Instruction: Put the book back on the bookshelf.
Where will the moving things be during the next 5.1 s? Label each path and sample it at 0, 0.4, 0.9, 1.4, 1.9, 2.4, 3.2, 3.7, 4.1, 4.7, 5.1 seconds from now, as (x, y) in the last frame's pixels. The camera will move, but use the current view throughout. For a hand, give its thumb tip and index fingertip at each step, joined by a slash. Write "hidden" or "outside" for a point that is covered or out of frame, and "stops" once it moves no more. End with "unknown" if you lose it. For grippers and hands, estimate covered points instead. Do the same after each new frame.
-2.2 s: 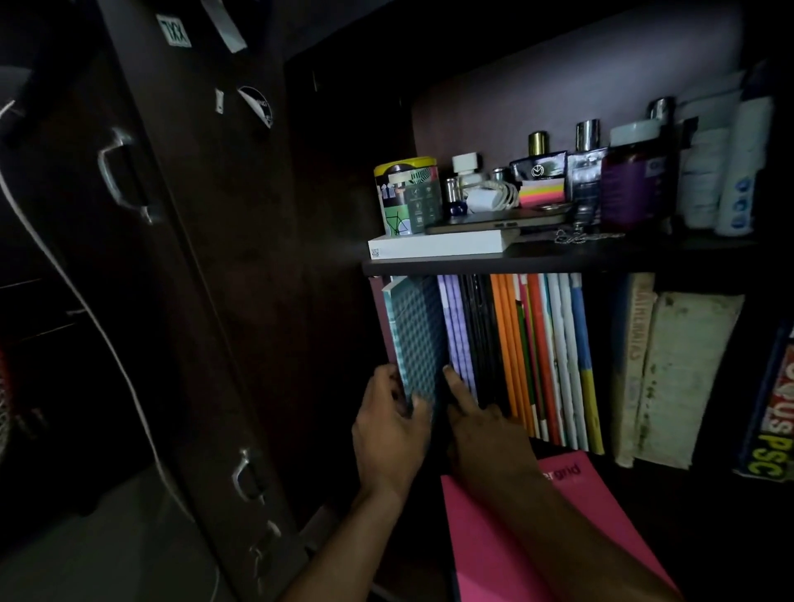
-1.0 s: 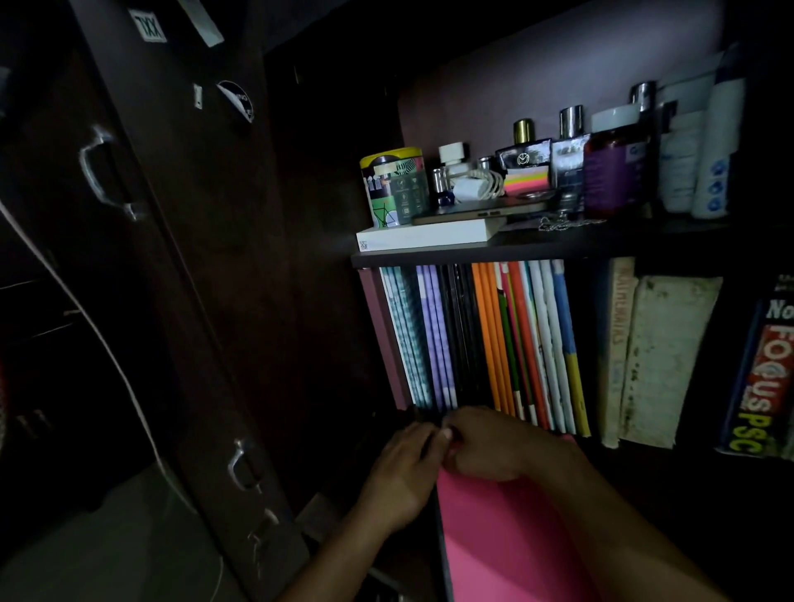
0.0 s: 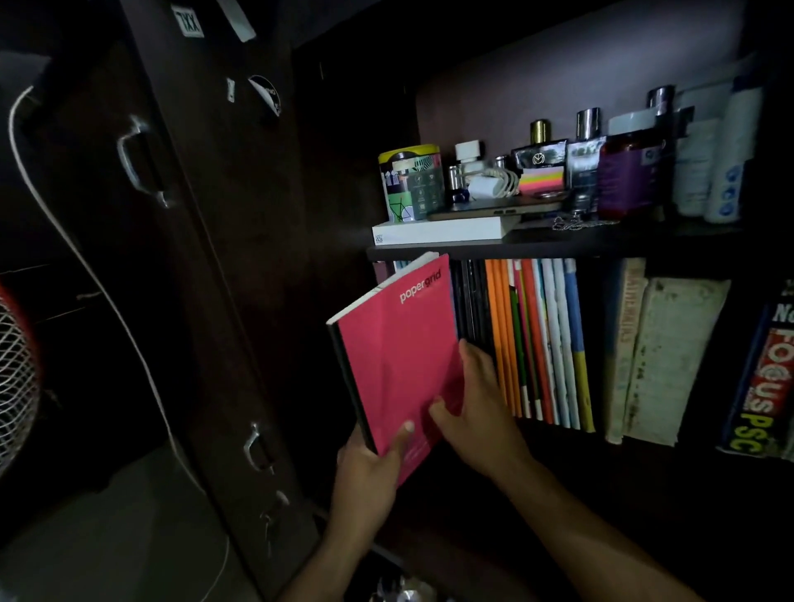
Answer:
pink notebook: (399, 362) (400, 357) (406, 367) (412, 366) (430, 354) (440, 329) (438, 308) (442, 294) hidden hidden hidden
left hand: (407, 418)/(392, 401) (394, 419)/(393, 407) (410, 418)/(400, 408) (421, 413)/(403, 402) (439, 394)/(430, 395) (464, 377)/(441, 352) (448, 317)/(429, 315) (468, 313)/(419, 288) (488, 300)/(432, 269) (511, 357)/(451, 310) (543, 405)/(535, 346)
right hand: (429, 399)/(462, 336) (402, 408)/(446, 337) (430, 400)/(452, 353) (439, 384)/(470, 342) (451, 381)/(464, 352) (480, 377)/(467, 369) (520, 348)/(551, 327) (508, 348)/(553, 316) (495, 362)/(542, 313) (508, 394)/(541, 319) (511, 409)/(528, 332)

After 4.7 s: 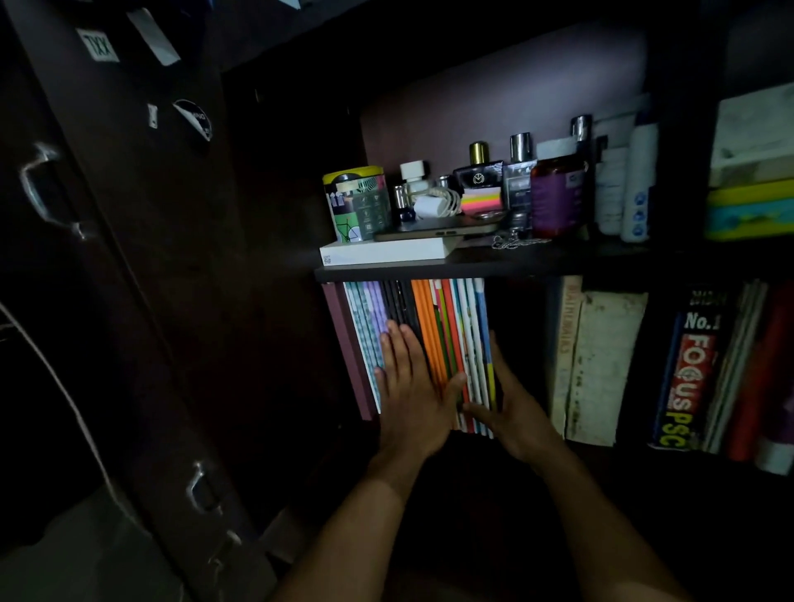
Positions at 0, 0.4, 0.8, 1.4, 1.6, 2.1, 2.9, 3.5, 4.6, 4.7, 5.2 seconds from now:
white textbook with QR code: hidden hidden hidden hidden hidden hidden hidden hidden (557, 569) (566, 562) (528, 522)
left hand: (462, 372)/(402, 329) (493, 417)/(482, 360) (485, 422)/(478, 359) outside/(774, 521) unknown
right hand: (461, 408)/(488, 333) (463, 423)/(477, 345) (474, 419)/(491, 352) outside/(773, 553) unknown

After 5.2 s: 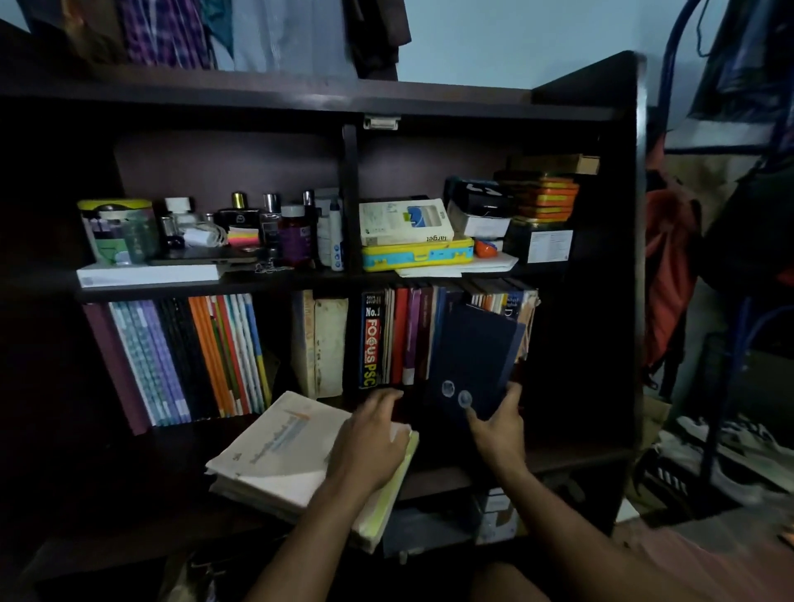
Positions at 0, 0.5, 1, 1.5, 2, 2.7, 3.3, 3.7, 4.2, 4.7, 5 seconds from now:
navy diary with two round stickers: (471, 370) (471, 355) (460, 355) (448, 347) (440, 345) (435, 329) stops
white textbook with QR code: (304, 457) (304, 457) (304, 457) (304, 457) (304, 457) (304, 457) (304, 457) (304, 457) (304, 457) (304, 468) (328, 454)
Focus PSC book: (371, 340) (371, 340) (371, 340) (357, 339) (348, 337) (354, 325) (363, 325) (362, 326) (368, 338) stops
left hand: (407, 419)/(400, 383) (423, 370)/(436, 335) (411, 361)/(423, 339) (411, 356)/(415, 337) (406, 367)/(408, 339) (373, 337)/(334, 306) (382, 340)/(348, 305) (380, 340)/(344, 307) (343, 317)/(343, 314) (267, 458)/(241, 467) (292, 445)/(259, 450)
right hand: (460, 397)/(492, 382) (456, 398)/(478, 380) (452, 400)/(470, 366) (438, 391)/(468, 352) (436, 384)/(458, 350) (425, 384)/(436, 378) (414, 394)/(420, 361) (414, 394)/(421, 361) (392, 415)/(394, 421) (391, 431)/(393, 432) (402, 413)/(401, 421)

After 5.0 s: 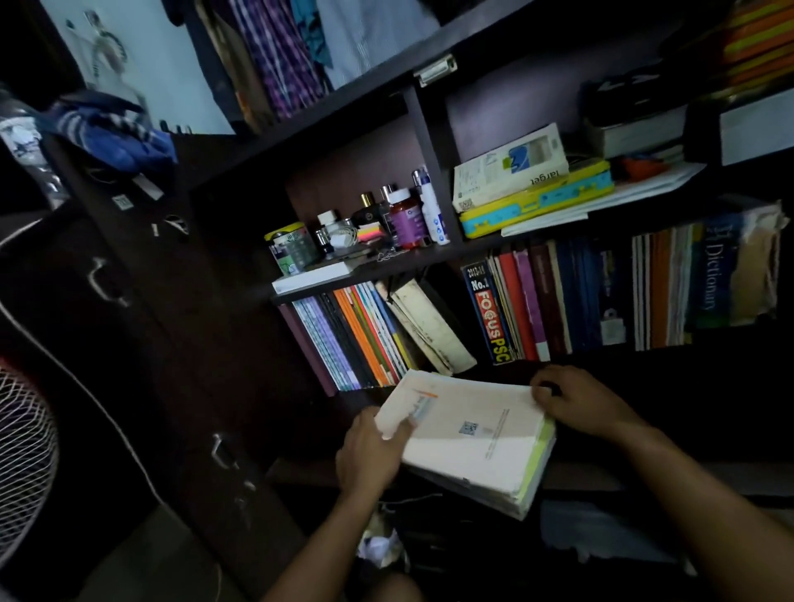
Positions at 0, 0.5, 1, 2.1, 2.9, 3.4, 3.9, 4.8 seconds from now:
white textbook with QR code: (462, 428) (483, 414) (387, 349) (370, 360) (399, 331) (390, 331) stops
lime green book: (536, 462) (536, 462) (536, 462) (536, 462) (536, 462) (536, 462) (536, 462) (493, 431)
mathematics book with beige spine: (409, 325) (409, 325) hidden (424, 303) (419, 300) (413, 303) (404, 318) (394, 317)
left hand: (409, 416)/(388, 418) (438, 396)/(432, 397) (371, 358)/(359, 343) (374, 402)/(372, 395) (411, 369)/(409, 363) (412, 364)/(409, 371) (415, 356)/(403, 351) (445, 411)/(439, 405)
right hand: (532, 392)/(533, 401) (529, 381)/(534, 383) (451, 344)/(448, 331) (406, 346)/(432, 318) (420, 353)/(425, 318) (417, 364)/(415, 334) (427, 356)/(432, 358) (432, 384)/(441, 374)

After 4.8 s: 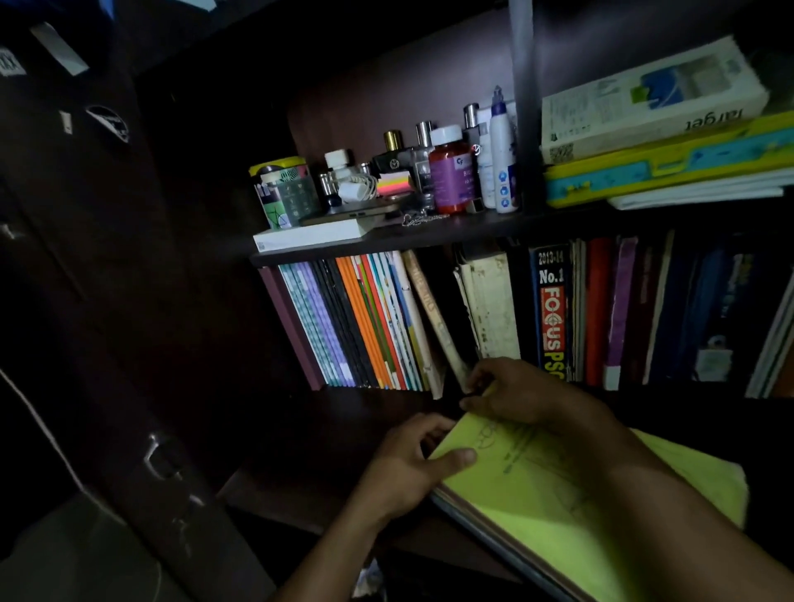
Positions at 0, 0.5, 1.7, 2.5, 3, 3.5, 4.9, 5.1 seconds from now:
lime green book: (558, 503) (501, 456) (314, 326) (386, 365) (401, 349) (403, 345) (424, 301) (414, 300)
mathematics book with beige spine: (437, 320) (437, 320) (437, 320) (459, 279) (453, 285) (440, 298) (440, 299) (434, 309)
left hand: (477, 449)/(465, 433) (416, 405)/(418, 397) (343, 393)/(335, 384) (391, 414)/(380, 411) (405, 385)/(395, 384) (421, 385)/(406, 383) (439, 335)/(427, 309) (429, 349)/(424, 331)
right hand: (457, 402)/(468, 388) (467, 387)/(483, 355) (397, 329)/(399, 303) (437, 330)/(453, 299) (441, 336)/(461, 298) (456, 343)/(462, 349) (437, 358)/(435, 359) (434, 358)/(435, 356)

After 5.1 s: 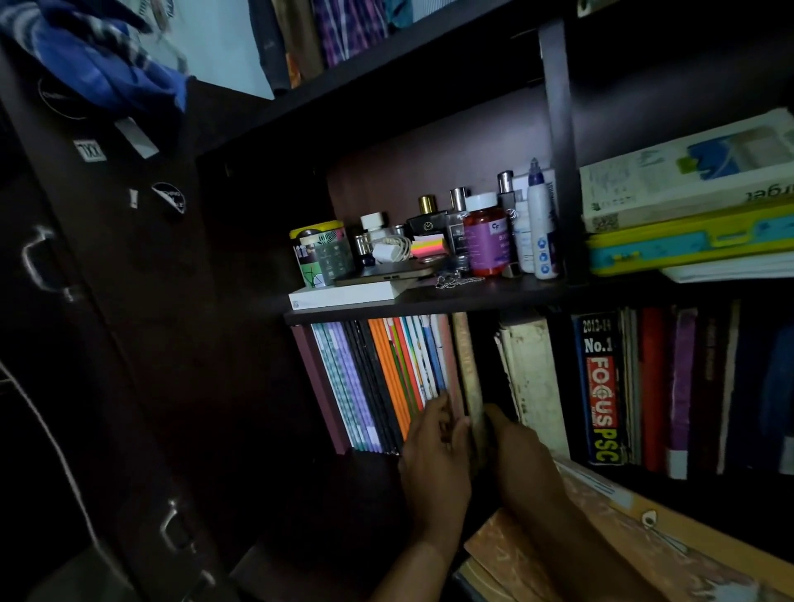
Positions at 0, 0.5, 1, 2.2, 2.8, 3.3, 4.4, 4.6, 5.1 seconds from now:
orange patterned book: (645, 552) (645, 552) (587, 596) outside (647, 504) (341, 426) (389, 442) (409, 450) (444, 420)
mathematics book with beige spine: (470, 379) (465, 375) (458, 378) (458, 378) (458, 378) (458, 378) (468, 358) (483, 353) (493, 350)
left hand: (463, 419)/(458, 399) (480, 450)/(472, 455) (495, 543)/(486, 497) outside/(513, 526) (535, 526)/(500, 482) (370, 478)/(369, 466) (407, 501)/(399, 475) (419, 509)/(413, 477) (460, 492)/(452, 507)
right hand: (469, 428)/(470, 426) (474, 445)/(474, 409) (465, 449)/(472, 445) (760, 564)/(783, 553) (767, 474)/(780, 480) (445, 440)/(455, 411) (467, 435)/(480, 381) (474, 422)/(490, 377) (477, 410)/(496, 374)

